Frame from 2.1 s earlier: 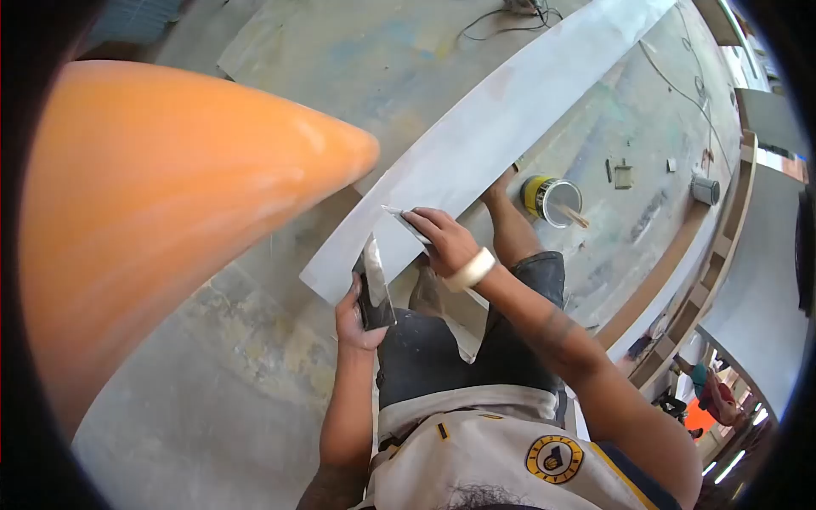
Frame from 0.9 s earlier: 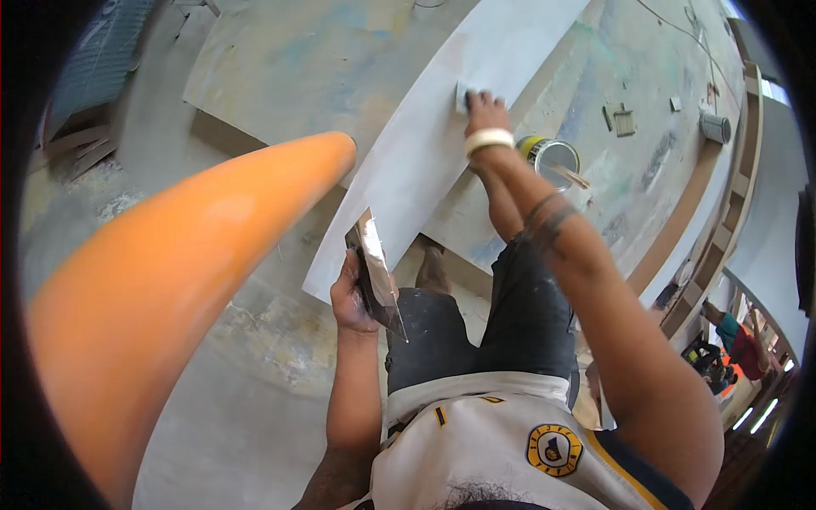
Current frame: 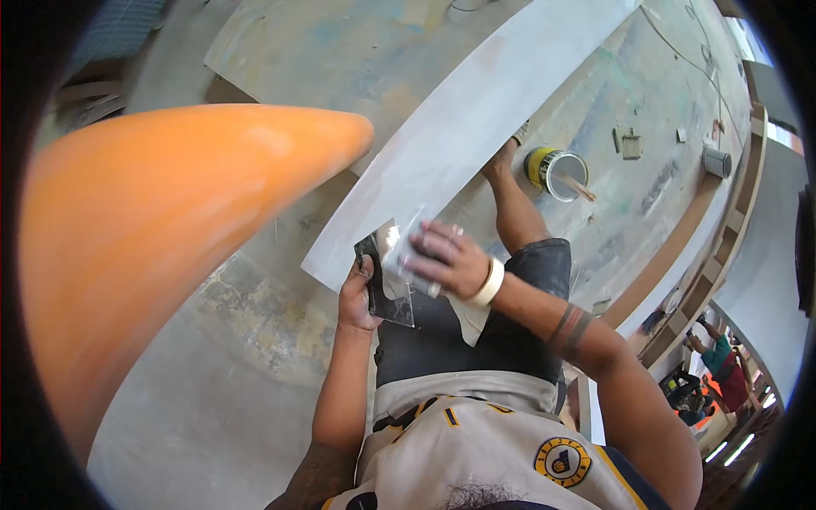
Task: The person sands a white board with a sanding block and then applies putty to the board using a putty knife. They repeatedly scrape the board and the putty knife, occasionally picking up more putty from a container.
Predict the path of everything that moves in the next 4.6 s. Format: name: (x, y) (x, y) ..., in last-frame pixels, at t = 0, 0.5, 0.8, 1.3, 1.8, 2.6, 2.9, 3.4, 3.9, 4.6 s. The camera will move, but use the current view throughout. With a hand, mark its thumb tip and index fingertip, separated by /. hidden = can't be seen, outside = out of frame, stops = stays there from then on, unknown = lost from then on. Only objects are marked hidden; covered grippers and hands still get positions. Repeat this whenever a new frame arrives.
wide dark metal putty blade: (386, 275) (359, 290) (357, 287) (370, 290) (381, 272) (402, 272) (399, 272) (389, 275) (442, 255) (429, 224)
small metal putty scraper: (414, 255) (421, 177) (413, 220) (473, 132) (404, 271) (547, 39) (481, 112) (417, 256) (482, 156) (455, 32)
left hand: (366, 261)/(381, 241) (331, 278)/(348, 261) (333, 279)/(349, 262) (348, 279)/(365, 263) (367, 263)/(388, 251) (375, 251)/(399, 242) (367, 250)/(394, 243) (365, 261)/(392, 248) (413, 231)/(434, 215) (398, 210)/(414, 191)
right hand: (430, 273)/(405, 260) (418, 193)/(408, 171) (426, 235)/(409, 213) (480, 149)/(476, 124) (426, 288)/(397, 282) (546, 55)/(548, 41) (488, 130)/(489, 106) (447, 273)/(412, 264) (491, 127)/(474, 154) (459, 30)/(449, 34)

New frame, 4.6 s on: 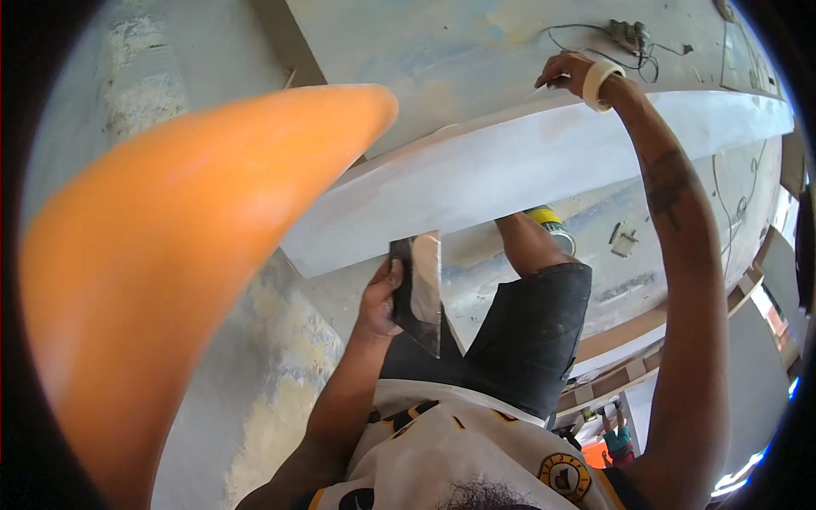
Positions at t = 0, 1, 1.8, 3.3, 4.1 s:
wide dark metal putty blade: (417, 291) (378, 321) (437, 312) (625, 244) (667, 203)
small metal putty scraper: (546, 85) (462, 188) (496, 363) (667, 253) (707, 144)
left hand: (394, 266)/(417, 246) (353, 295)/(379, 285) (416, 302)/(432, 257) (603, 245)/(636, 249) (665, 214)/(667, 195)
right hand: (551, 87)/(539, 82) (480, 165)/(463, 167) (504, 372)/(506, 354) (677, 266)/(670, 246) (708, 161)/(707, 146)

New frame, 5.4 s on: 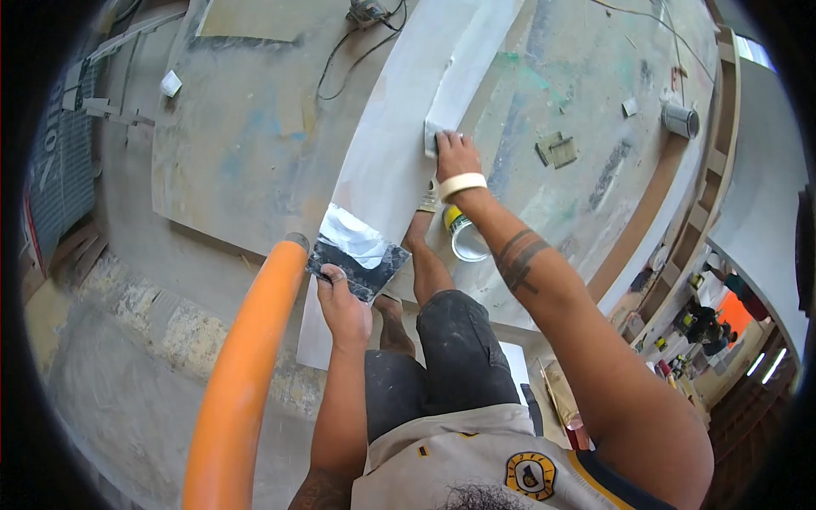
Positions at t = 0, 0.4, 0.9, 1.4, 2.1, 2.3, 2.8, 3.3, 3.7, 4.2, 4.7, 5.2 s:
wide dark metal putty blade: (357, 254) (376, 253) (359, 228) (381, 243) (370, 278) (366, 294) (376, 343) (362, 358) (373, 365) (330, 339) (353, 283) (368, 221)
small metal putty scraper: (437, 139) (409, 201) (458, 122) (442, 127) (422, 132) (412, 182) (393, 360) (457, 100) (422, 165) (424, 285) (432, 179) outside
left hand: (330, 268)/(339, 254) (353, 245)/(370, 230) (324, 210)/(350, 190) (342, 237)/(357, 215) (334, 270)/(349, 248) (333, 287)/(350, 264) (361, 330)/(385, 307) (337, 350)/(350, 334) (346, 354)/(359, 339) (320, 357)/(325, 338) (336, 313)/(349, 279) (362, 238)/(363, 207)
right hand: (445, 154)/(441, 136) (426, 222)/(408, 192) (484, 133)/(448, 120) (494, 8)/(495, 1) (436, 147)/(427, 132) (431, 196)/(419, 182) (416, 375)/(384, 380) (463, 118)/(450, 92) (430, 180)/(418, 155) (430, 280)/(424, 275) (447, 171)/(430, 169) outside

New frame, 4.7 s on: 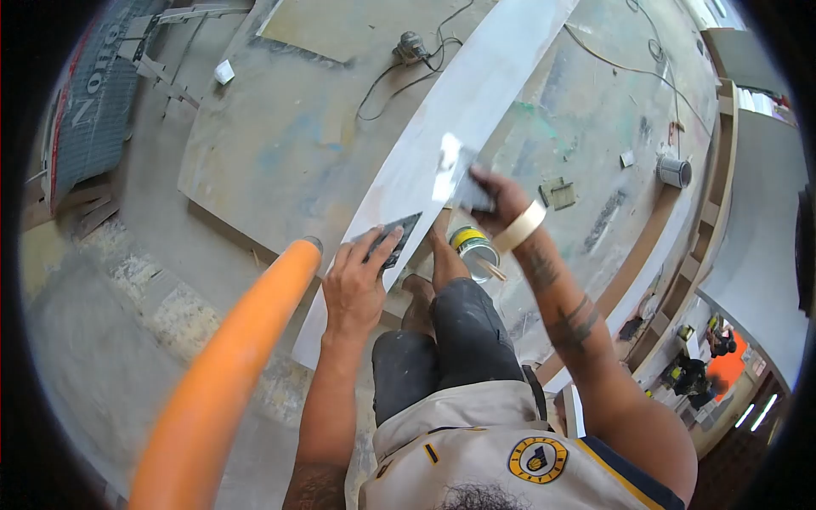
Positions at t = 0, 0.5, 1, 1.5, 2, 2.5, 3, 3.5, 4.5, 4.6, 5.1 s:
wide dark metal putty blade: (393, 238) (412, 195) (402, 179) (388, 198) (358, 243) (346, 278) (411, 204) (403, 189) (353, 265) (346, 270) (363, 264)
small metal putty scraper: (460, 176) (506, 45) (509, 41) (471, 71) (429, 120) (395, 191) (446, 203) (520, 44) (403, 203) (400, 214) (420, 219)
left hand: (372, 264)/(392, 233) (407, 205)/(410, 185) (399, 187)/(399, 174) (381, 205)/(383, 201) (349, 253)/(356, 250) (319, 281)/(332, 268) (390, 183)/(415, 173) (374, 170)/(398, 161) (322, 256)/(340, 238) (320, 264)/(337, 245) (336, 250)/(357, 234)
right hand: (473, 170)/(459, 169) (512, 52)/(506, 43) (515, 49)/(513, 45) (482, 81)/(478, 74) (441, 131)/(435, 122) (408, 199)/(398, 191) (462, 228)/(441, 213) (527, 56)/(520, 38) (414, 219)/(408, 201) (412, 227)/(400, 210) (435, 245)/(410, 224)

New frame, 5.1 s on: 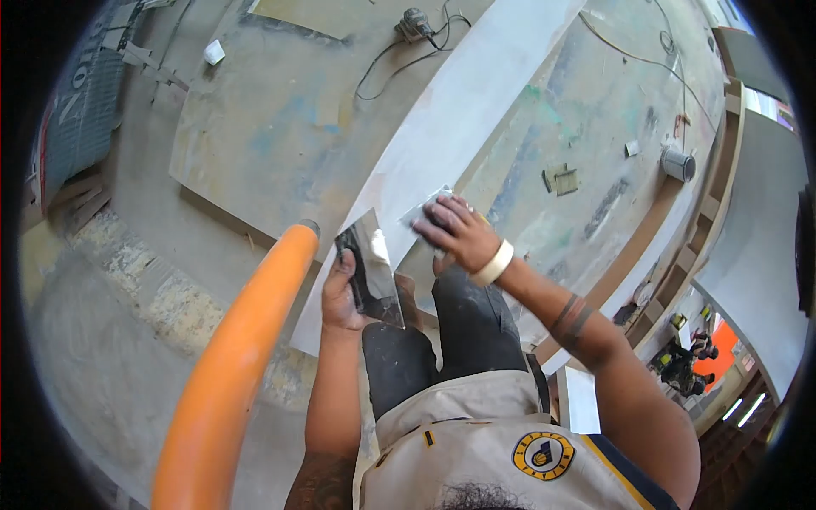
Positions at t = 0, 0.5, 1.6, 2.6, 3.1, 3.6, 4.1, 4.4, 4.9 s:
wide dark metal putty blade: (371, 269) (374, 255) (349, 305) (399, 201) (407, 189) (390, 198) (391, 216) (387, 216) (364, 233)
small metal putty scraper: (430, 217) (533, 64) (429, 229) (510, 6) (465, 29) (426, 66) (508, 5) (493, 19) (449, 59)
left hand: (343, 255)/(364, 236) (342, 238)/(360, 219) (317, 311)/(325, 288) (386, 224)/(395, 192) (404, 203)/(399, 186) (389, 211)/(384, 196) (387, 228)/(384, 221) (379, 230)/(384, 228) (355, 250)/(364, 248)
right hand: (444, 243)/(419, 223) (530, 85)/(535, 59) (433, 242)/(428, 225) (514, 10)/(514, 5) (473, 35)/(467, 29) (441, 75)/(436, 68) (520, 11)/(517, 5) (503, 26)/(498, 18) (463, 69)/(457, 60)

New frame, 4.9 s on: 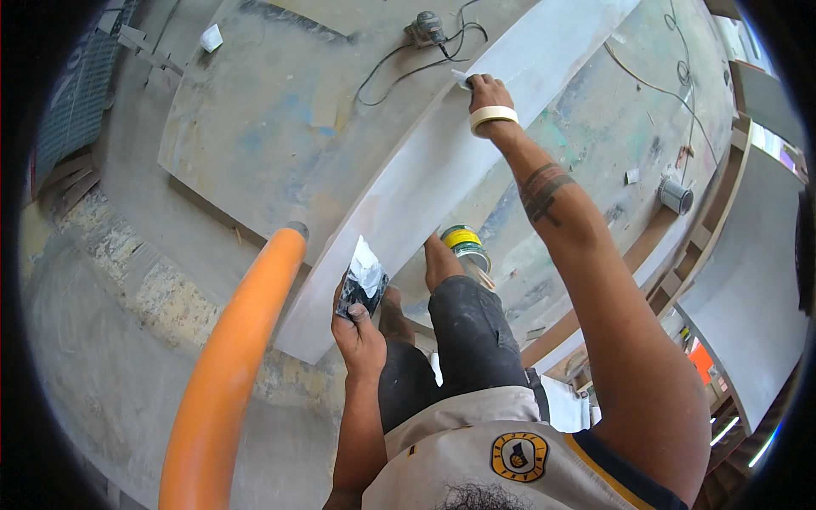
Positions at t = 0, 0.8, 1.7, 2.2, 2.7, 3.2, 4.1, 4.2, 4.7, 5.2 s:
wide dark metal putty blade: (362, 279) (339, 278) (396, 234) (402, 258) (386, 297) (360, 350) (374, 371) (383, 369) (403, 349) (382, 388)
small metal putty scraper: (464, 80) (362, 191) (551, 41) (526, 54) (448, 130) (396, 247) (527, 158) (538, 131) (524, 81) (408, 219)
left hand: (353, 300)/(360, 291) (314, 287)/(326, 276) (365, 214)/(386, 198) (374, 240)/(393, 222) (357, 282)/(377, 259) (339, 345)/(352, 329) (350, 364)/(365, 348) (358, 357)/(374, 341) (379, 336)/(397, 321) (356, 380)/(368, 362)
right hand: (477, 93)/(473, 83) (384, 202)/(375, 188) (557, 55)/(546, 35) (536, 69)/(531, 54) (450, 154)/(456, 132) (414, 261)/(397, 243) (530, 171)/(525, 150) (540, 143)/(536, 122) (528, 104)/(530, 81) (418, 233)/(411, 215)

